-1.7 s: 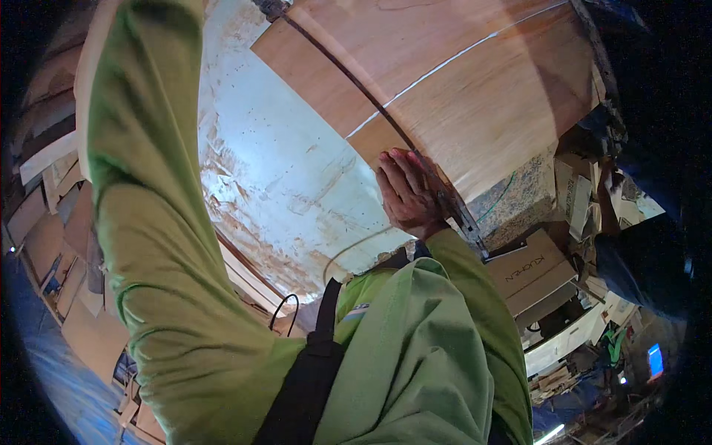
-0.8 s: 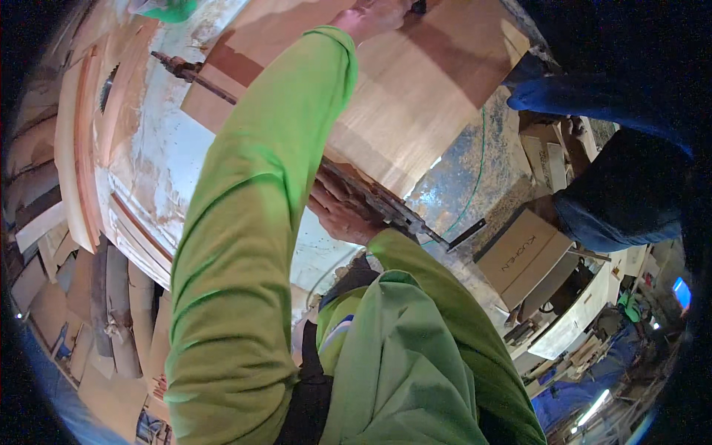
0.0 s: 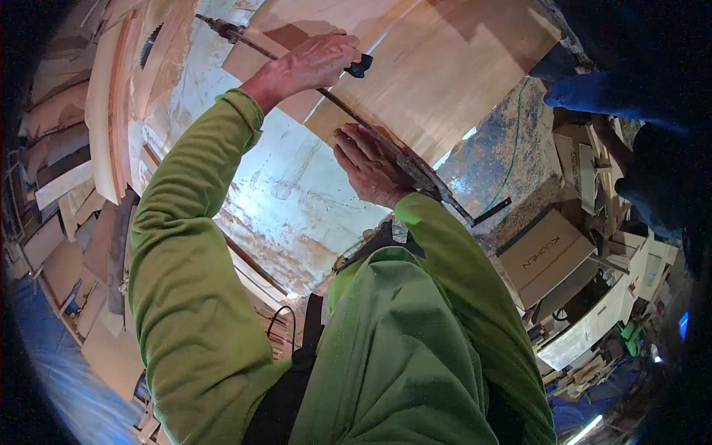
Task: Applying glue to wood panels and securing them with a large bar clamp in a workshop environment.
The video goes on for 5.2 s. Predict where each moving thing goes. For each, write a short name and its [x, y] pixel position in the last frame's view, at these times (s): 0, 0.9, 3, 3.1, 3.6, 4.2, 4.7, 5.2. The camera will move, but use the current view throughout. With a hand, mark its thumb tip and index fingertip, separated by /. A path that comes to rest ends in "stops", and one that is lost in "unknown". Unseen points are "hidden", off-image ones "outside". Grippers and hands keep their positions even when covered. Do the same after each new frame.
black wiping rag: [358, 66] [347, 47] [336, 96] [340, 91] [343, 66] [314, 95] [325, 106] [271, 158]
left hand: [337, 63]/[356, 58] [340, 44]/[349, 18] [331, 78]/[333, 75] [328, 84]/[331, 81] [335, 79]/[334, 71] [315, 102]/[312, 85] [314, 106]/[330, 99] [261, 161]/[268, 151]

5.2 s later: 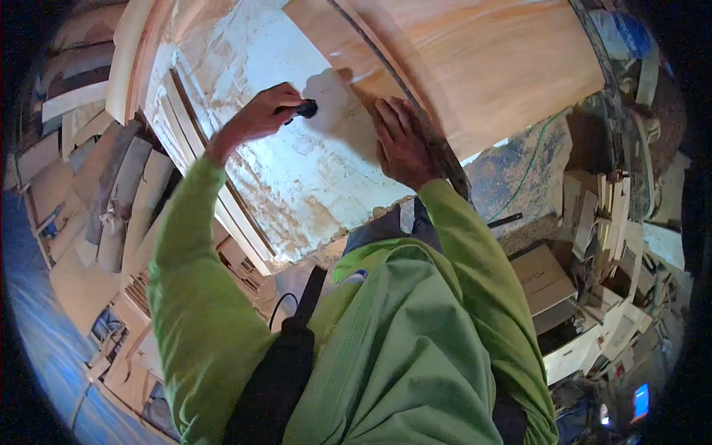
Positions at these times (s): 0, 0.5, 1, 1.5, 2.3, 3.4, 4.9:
black wiping rag: [304, 109] [313, 77] [358, 82] [360, 60] [353, 99] outside outside
left hand: [293, 110]/[303, 101] [313, 79]/[310, 57] [355, 86]/[350, 75] [364, 68]/[351, 65] [350, 96]/[337, 95] outside outside

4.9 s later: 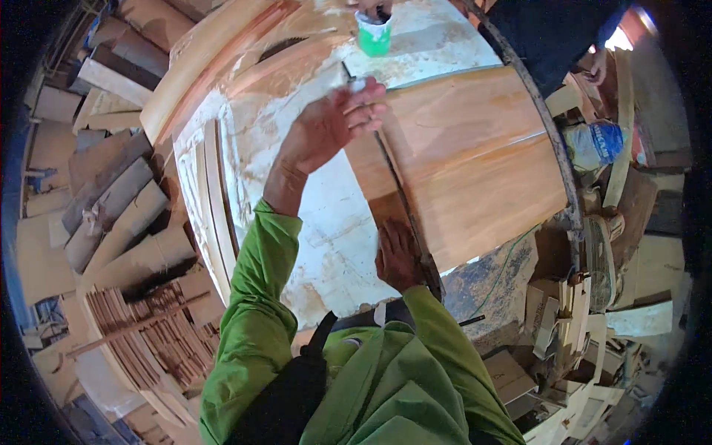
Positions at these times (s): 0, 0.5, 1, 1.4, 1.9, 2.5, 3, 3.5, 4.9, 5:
green and white plastic cup: [374, 33] [374, 33] [374, 33] [377, 37] [371, 37] [366, 37] [355, 35] [375, 41] [369, 35] [369, 33]
left hand: [325, 85]/[373, 84] [336, 97]/[355, 96] [346, 29]/[347, 28] [349, 14]/[350, 18] [346, 14]/[346, 17] [338, 14]/[342, 16] [338, 19]/[339, 22] [374, 28]/[362, 29] [359, 27]/[353, 26] [355, 25]/[361, 25]

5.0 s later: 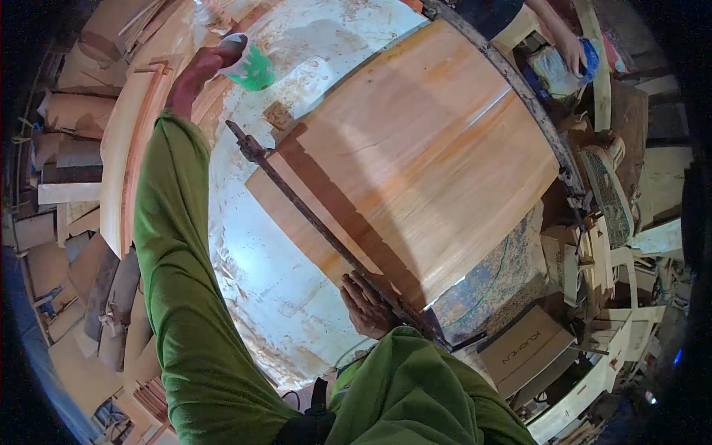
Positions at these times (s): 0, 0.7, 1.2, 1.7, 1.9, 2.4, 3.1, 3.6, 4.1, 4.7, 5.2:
green and white plastic cup: [249, 63] [253, 65] [250, 63] [242, 65] [222, 66] hidden hidden [235, 95] stops
left hand: [230, 63]/[240, 57] [256, 53]/[256, 49] [246, 51]/[244, 52] [227, 50]/[237, 52] [226, 51]/[225, 52] [232, 46]/[229, 43] [199, 343]/[206, 343] [303, 422]/[313, 422] [292, 405]/[302, 406] [335, 399]/[335, 397] [298, 402]/[301, 402]
right hand: [362, 299]/[356, 286] [359, 304]/[353, 288] [359, 301]/[353, 285] [357, 304]/[351, 290] [362, 302]/[354, 287] [354, 306]/[349, 289] [354, 302]/[346, 280] [358, 296]/[347, 279] [377, 315]/[370, 299] [390, 326]/[387, 313] [379, 325]/[375, 313]

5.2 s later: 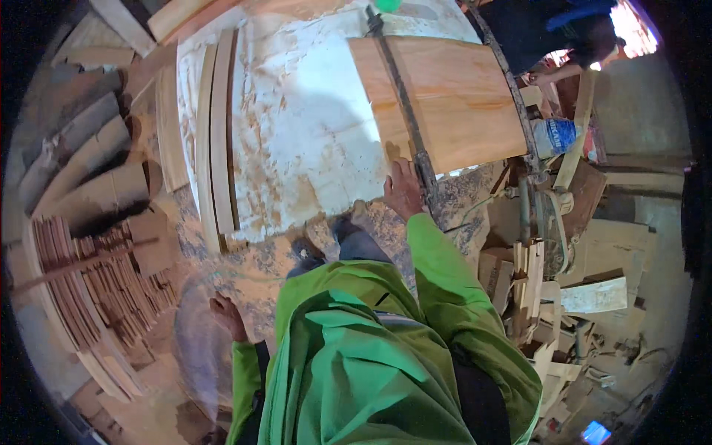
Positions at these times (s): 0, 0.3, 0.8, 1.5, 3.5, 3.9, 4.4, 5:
left hand: [222, 297]/[224, 300] [230, 236]/[230, 236] [352, 54]/[354, 47] [365, 41]/[360, 38] [286, 164]/[283, 161] [191, 226]/[189, 231] [201, 205]/[195, 209] [210, 199]/[207, 205]
right hand: [388, 178]/[392, 161] [382, 162]/[389, 144] [374, 160]/[381, 142] [371, 168]/[380, 147] [374, 175]/[383, 153] [357, 224]/[362, 211] [376, 268]/[377, 263] [388, 286]/[388, 287]

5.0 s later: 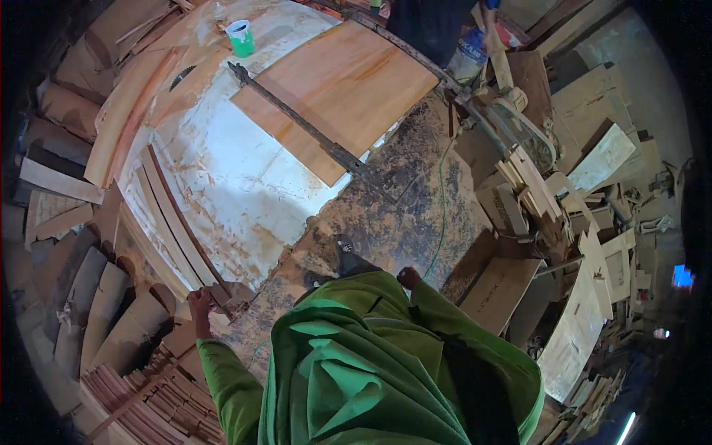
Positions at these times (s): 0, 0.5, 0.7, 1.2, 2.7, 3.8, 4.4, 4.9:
right hand: [398, 273]/[399, 274] [389, 257]/[392, 256] [395, 283]/[397, 284] [371, 323]/[373, 325] [363, 324]/[364, 323] stops

